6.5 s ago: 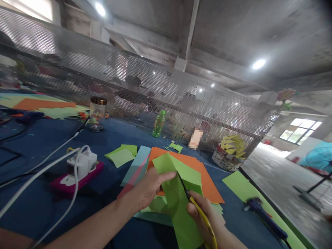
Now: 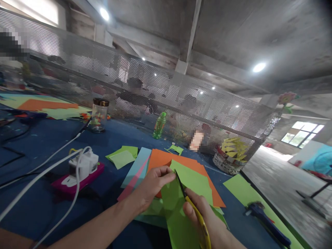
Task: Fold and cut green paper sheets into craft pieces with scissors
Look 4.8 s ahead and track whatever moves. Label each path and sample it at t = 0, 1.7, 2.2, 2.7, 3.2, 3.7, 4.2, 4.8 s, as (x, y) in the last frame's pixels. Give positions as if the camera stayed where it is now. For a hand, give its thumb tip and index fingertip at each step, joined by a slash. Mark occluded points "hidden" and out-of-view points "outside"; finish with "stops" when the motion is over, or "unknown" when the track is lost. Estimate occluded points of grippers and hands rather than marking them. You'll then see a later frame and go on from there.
yellow and red handled scissors: (188, 201) (251, 210) (257, 225) (250, 215) (247, 215) (248, 220) (272, 218) (272, 218)
green paper sheet: (196, 185) (192, 191) (192, 191) (192, 191) (192, 191) (195, 192) (190, 191) (187, 178)
long green paper strip: (176, 210) (157, 155) (158, 145) (175, 139) (173, 148) stops
left hand: (179, 174)/(175, 180) (144, 150)/(144, 149) (152, 136)/(152, 136) (166, 129)/(166, 131) (167, 133)/(165, 132) (198, 212)/(199, 179) (169, 198)/(186, 198) (176, 182)/(179, 174)
right hand: (183, 202)/(179, 205) (243, 214)/(235, 208) (245, 225)/(238, 213) (241, 217)/(234, 206) (239, 221)/(233, 210) (240, 219)/(237, 215) (216, 238)/(211, 203) (210, 179)/(207, 183)

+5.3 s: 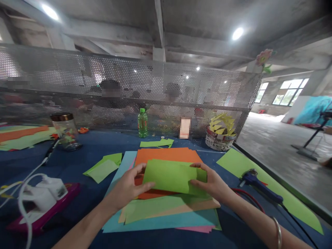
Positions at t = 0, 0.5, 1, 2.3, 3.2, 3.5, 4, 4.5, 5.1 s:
green paper sheet: (174, 177) (171, 179) (173, 181) (174, 190) (176, 222) (191, 225) (186, 231) (170, 203) (176, 192)
left hand: (154, 182)/(155, 166) (156, 187)/(156, 162) (161, 201)/(165, 175) (148, 181)/(157, 176) (163, 221)/(181, 216) outside outside (167, 199)/(165, 200) (170, 198)/(172, 191)
right hand: (191, 181)/(191, 168) (187, 195)/(185, 166) (183, 206)/(182, 177) (194, 186)/(187, 182) (197, 196)/(185, 188) (205, 180)/(187, 175) (187, 235)/(183, 202) (190, 186)/(187, 176) (179, 196)/(177, 202)

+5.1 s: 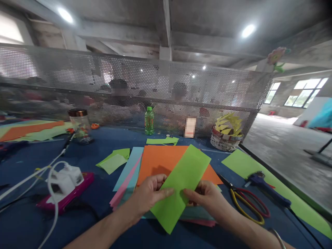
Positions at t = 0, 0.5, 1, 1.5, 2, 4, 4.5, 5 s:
yellow and red handled scissors: (241, 197) (241, 197) (241, 197) (241, 197) (237, 194) (181, 199) (178, 202) (177, 205)
green paper sheet: (181, 187) (184, 178) (178, 157) (168, 165) (161, 161) (150, 153) stops
left hand: (176, 191)/(177, 184) (170, 190)/(170, 187) (167, 171)/(169, 165) (172, 176)/(175, 172) (165, 171)/(167, 168) (154, 161)/(155, 159) stops
right hand: (185, 189)/(182, 195) (208, 163)/(205, 158) (200, 170)/(201, 172) (193, 193)/(193, 190) (256, 206)/(237, 187) (178, 199)/(168, 205) (185, 204)/(174, 209) (187, 208)/(172, 212)

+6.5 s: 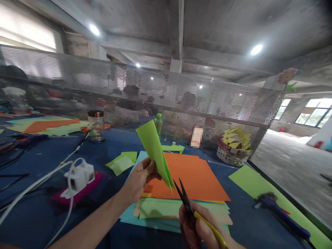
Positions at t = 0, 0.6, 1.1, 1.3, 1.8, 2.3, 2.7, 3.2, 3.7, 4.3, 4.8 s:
green paper sheet: (155, 154) (159, 156) (160, 157) (160, 157) (160, 157) (158, 155) (157, 159) stops
left hand: (160, 162)/(161, 164) (161, 164)/(165, 163) (162, 165)/(166, 164) (162, 165)/(167, 165) (161, 165)/(166, 164) (161, 163)/(163, 162) (155, 165)/(156, 162) (157, 167)/(158, 165) (158, 166)/(157, 165) (155, 167)/(157, 163) (154, 166)/(157, 164)
right hand: (196, 218)/(183, 228) (197, 228)/(182, 232) (196, 227)/(181, 232) (195, 225)/(181, 230) (196, 225)/(183, 230) (194, 217)/(184, 225) (196, 216)/(181, 229) (194, 215)/(182, 228) (195, 217)/(180, 230) (192, 213)/(177, 238) (192, 210)/(177, 237)

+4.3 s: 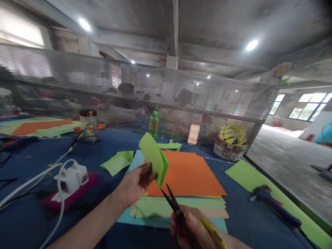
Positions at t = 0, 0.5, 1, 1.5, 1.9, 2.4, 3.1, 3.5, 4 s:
yellow and red handled scissors: (182, 216) (182, 216) (183, 215) (189, 211) (189, 208) (192, 202) (189, 203) (185, 204) (182, 202)
green paper sheet: (154, 159) (155, 159) (156, 159) (158, 158) (162, 161) (162, 161) (166, 166) (163, 164) (161, 165)
left hand: (151, 165)/(152, 162) (150, 165)/(152, 162) (151, 166)/(153, 163) (156, 167)/(156, 162) (161, 167)/(163, 165) (163, 168)/(164, 165) (165, 171)/(167, 167) (162, 168)/(166, 165) (160, 170)/(162, 165)
right hand: (188, 210)/(173, 235) (187, 207)/(173, 235) (189, 207)/(174, 232) (193, 205)/(175, 220) (194, 200)/(176, 216) (184, 205)/(185, 195) (184, 193)/(184, 234) (181, 206)/(181, 228) (183, 201)/(170, 219)

